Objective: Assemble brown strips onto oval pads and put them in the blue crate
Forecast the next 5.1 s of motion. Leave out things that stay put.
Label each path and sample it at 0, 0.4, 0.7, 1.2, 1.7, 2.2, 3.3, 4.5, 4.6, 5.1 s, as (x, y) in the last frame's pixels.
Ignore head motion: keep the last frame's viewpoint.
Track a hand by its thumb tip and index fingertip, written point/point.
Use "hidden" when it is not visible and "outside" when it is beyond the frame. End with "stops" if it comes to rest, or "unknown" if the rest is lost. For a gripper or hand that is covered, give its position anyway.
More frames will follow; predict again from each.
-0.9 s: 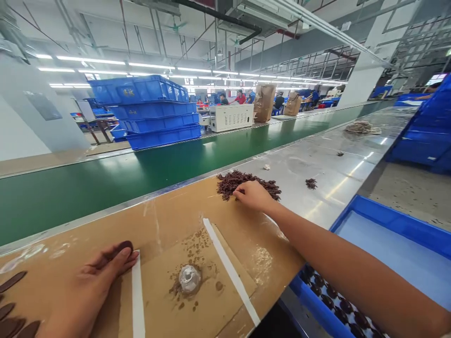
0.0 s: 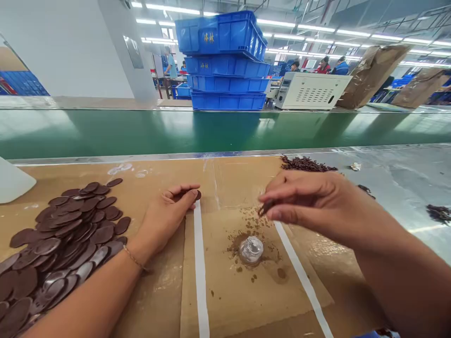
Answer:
brown oval pad: (195, 195) (191, 190) (191, 188) (190, 187) (193, 188) (196, 187) (239, 224) (239, 228) stops
small brown strip: (266, 207) (258, 243) (256, 243) (255, 243) (261, 245) (266, 237) (250, 224) (247, 229) (247, 229) (247, 225)
left hand: (201, 188)/(199, 186) (202, 190)/(199, 184) (203, 195)/(198, 179) (205, 193)/(195, 176) (205, 194)/(196, 176) (208, 196)/(200, 175) (249, 235)/(250, 212) (247, 237)/(249, 218) stops
right hand: (267, 214)/(258, 203) (261, 244)/(258, 249) (262, 249)/(258, 254) (262, 249)/(260, 254) (268, 248)/(267, 256) (266, 239)/(269, 242) (253, 226)/(249, 223) (249, 233)/(256, 241) (247, 232)/(255, 241) (245, 233)/(253, 236)

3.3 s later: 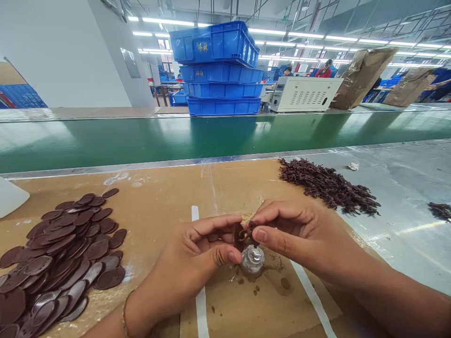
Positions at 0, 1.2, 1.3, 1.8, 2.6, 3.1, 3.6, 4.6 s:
brown oval pad: (237, 235) (238, 239) (238, 241) (238, 240) (238, 243) (237, 243) (233, 241) (229, 251)
small brown strip: (249, 235) (246, 239) (246, 240) (246, 235) (245, 235) (245, 235) (242, 234) (239, 244)
left hand: (248, 247)/(249, 222) (246, 249)/(248, 228) (246, 250)/(249, 227) (243, 249)/(246, 228) (250, 247)/(248, 262) (248, 247)/(247, 262) (241, 238)/(240, 244) (239, 240)/(228, 234)
right hand: (252, 237)/(248, 233) (249, 244)/(256, 252) (247, 243)/(255, 252) (244, 245)/(253, 248) (244, 240)/(255, 246) (243, 238)/(252, 249) (241, 240)/(249, 254) (239, 252)/(249, 268)

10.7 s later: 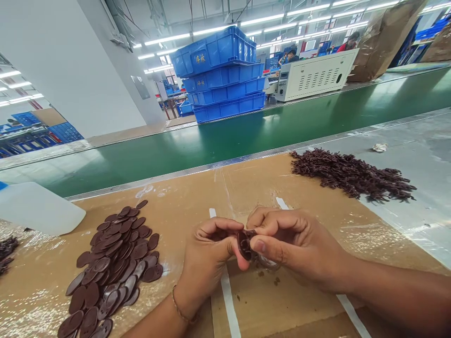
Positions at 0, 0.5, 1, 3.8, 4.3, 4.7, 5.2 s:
small brown strip: hidden hidden hidden hidden (323, 166) (262, 190) (269, 243)
right hand: (252, 245)/(260, 260) (251, 245)/(259, 259) (251, 244)/(257, 259) (352, 184)/(358, 190) (322, 165)/(333, 169) (264, 190)/(260, 189) (269, 239)/(268, 246)

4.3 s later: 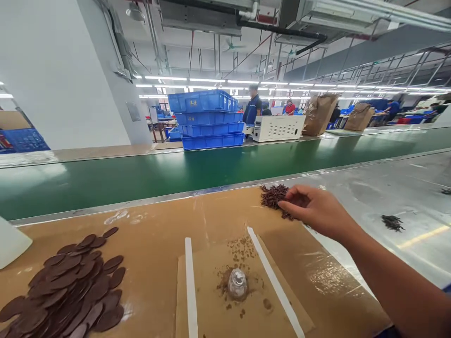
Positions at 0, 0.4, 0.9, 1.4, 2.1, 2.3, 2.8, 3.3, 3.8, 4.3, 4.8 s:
brown oval pad: hidden hidden (188, 226) (176, 226) (174, 221) (176, 221) (184, 225) (195, 236) (205, 243) (204, 243) (209, 245)
small brown strip: (280, 204) (233, 222) (238, 272) (237, 276) (243, 273) (243, 273) (243, 275) (242, 242) (227, 241) stops
right hand: (279, 203)/(287, 206) (235, 222)/(233, 221) (237, 268)/(237, 276) (242, 278)/(236, 284) (245, 271)/(242, 279) (247, 274)/(240, 281) (244, 281)/(243, 284) (240, 235)/(240, 239) (230, 235)/(225, 234) stops

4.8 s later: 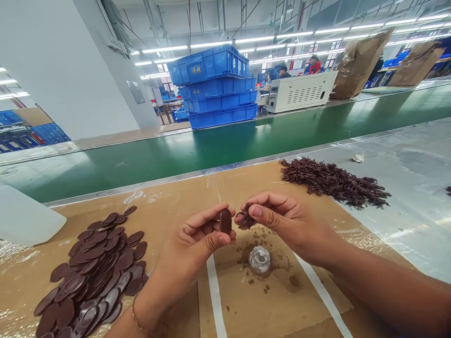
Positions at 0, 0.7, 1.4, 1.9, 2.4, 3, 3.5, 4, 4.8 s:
brown oval pad: (225, 222) (231, 226) (230, 226) (231, 228) (231, 231) stops
small brown strip: (245, 220) (242, 224) (238, 225) stops
left hand: (234, 230)/(229, 205) (240, 234)/(237, 210) (238, 231)/(236, 212) (239, 233)/(238, 216) (238, 235)/(235, 221) (240, 236)/(237, 219) stops
right hand: (249, 213)/(241, 213) (243, 218)/(236, 221) (241, 226)/(237, 231) (237, 229)/(238, 236) (237, 229)/(241, 240) (237, 231)/(240, 244) (238, 233)/(239, 243) (237, 233)/(236, 242) (236, 236)/(235, 242)

